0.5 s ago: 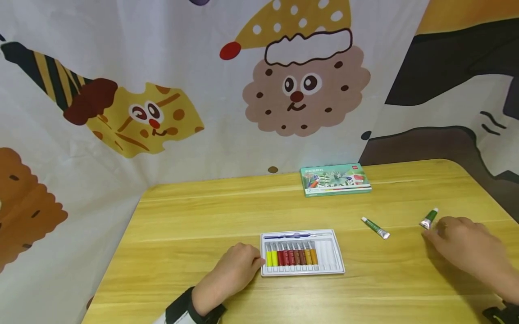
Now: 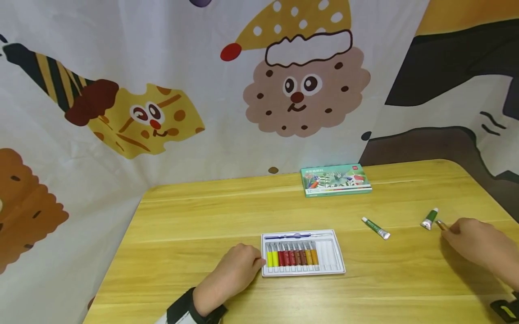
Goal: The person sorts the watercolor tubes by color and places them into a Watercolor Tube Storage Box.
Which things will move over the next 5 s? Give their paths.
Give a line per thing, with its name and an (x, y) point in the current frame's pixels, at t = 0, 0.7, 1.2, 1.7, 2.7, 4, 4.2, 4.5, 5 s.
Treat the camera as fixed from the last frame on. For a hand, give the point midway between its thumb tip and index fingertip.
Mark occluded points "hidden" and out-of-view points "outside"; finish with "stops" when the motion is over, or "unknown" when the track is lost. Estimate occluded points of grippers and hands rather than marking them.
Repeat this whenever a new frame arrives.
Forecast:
golden ochre paint tube: hidden (415, 220) (375, 238) (331, 241) (320, 251) stops

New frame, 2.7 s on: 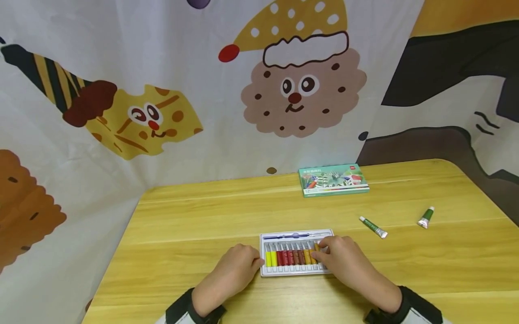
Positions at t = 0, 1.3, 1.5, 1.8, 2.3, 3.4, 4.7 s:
green paint tube: (373, 227) (373, 227) (373, 227) (373, 227) (373, 227) (371, 226) (331, 241)
right hand: (317, 258) (322, 261) (323, 259) (322, 257) (330, 247) (372, 228) (334, 249)

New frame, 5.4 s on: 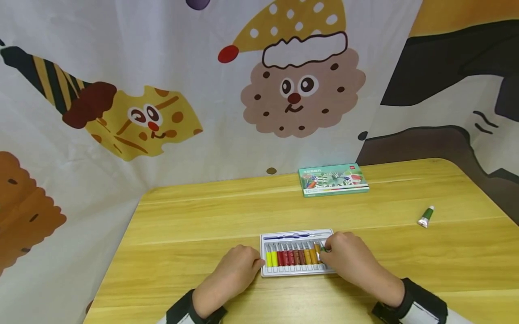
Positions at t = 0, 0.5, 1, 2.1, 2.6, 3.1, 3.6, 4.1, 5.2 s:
green paint tube: (427, 216) (427, 216) (427, 216) (427, 216) (427, 217) (427, 218) (409, 215) (391, 212) (330, 254)
right hand: (330, 260) (327, 259) (329, 261) (339, 238) (410, 209) (436, 222) unknown

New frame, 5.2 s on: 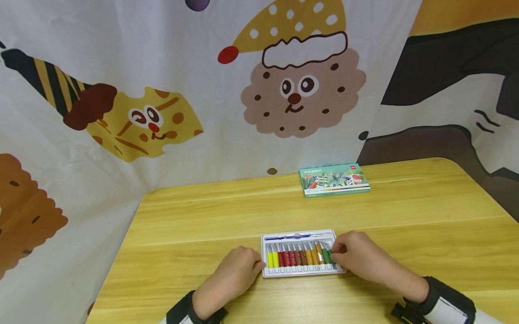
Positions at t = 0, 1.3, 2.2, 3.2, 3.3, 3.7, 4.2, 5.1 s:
green paint tube: (332, 255) (331, 253) (331, 254) (343, 251) stops
left hand: (266, 272) (266, 271) (266, 271) (266, 272) (266, 271) (271, 251) (310, 202) (326, 186)
right hand: (335, 260) (337, 261) (337, 261) (343, 254) stops

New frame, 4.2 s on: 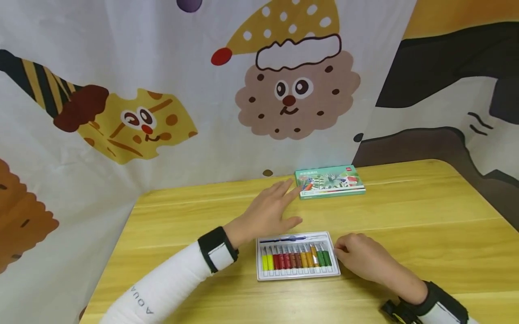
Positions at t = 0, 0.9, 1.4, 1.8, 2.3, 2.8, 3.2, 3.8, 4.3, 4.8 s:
white plastic paint tray: (297, 257) (297, 257) (297, 257) (297, 257) (297, 257) (297, 257) (305, 257) (322, 246) (329, 239) (329, 237)
teal illustrated box sleeve: (330, 182) (330, 182) (328, 183) (317, 188) (297, 193) (277, 203) (264, 207) (248, 218) (240, 224) (244, 235)
left hand: (305, 204) (322, 188) (319, 192) (306, 198) (281, 201) (261, 211) (249, 215) (231, 225) (221, 231) (225, 241)
right hand: (337, 256) (339, 257) (340, 256) (341, 258) (339, 257) (339, 258) (346, 258) (362, 248) (370, 241) (369, 239)

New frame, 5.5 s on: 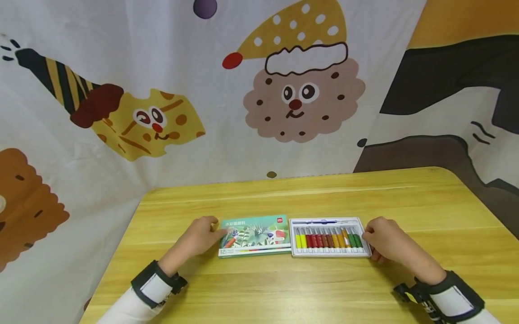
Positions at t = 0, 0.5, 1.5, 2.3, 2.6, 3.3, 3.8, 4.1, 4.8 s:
white plastic paint tray: (329, 238) (329, 234) (328, 235) (324, 235) (322, 236) (318, 238) (315, 238) (312, 239) (305, 239)
teal illustrated box sleeve: (255, 237) (256, 237) (257, 237) (263, 238) (265, 239) (270, 240) (276, 241) (279, 242) (285, 241)
left hand: (225, 227) (229, 238) (231, 236) (235, 240) (236, 243) (239, 245) (244, 247) (248, 248) (254, 247)
right hand: (368, 240) (368, 239) (365, 237) (362, 237) (360, 237) (354, 238) (352, 240) (350, 241) (343, 242)

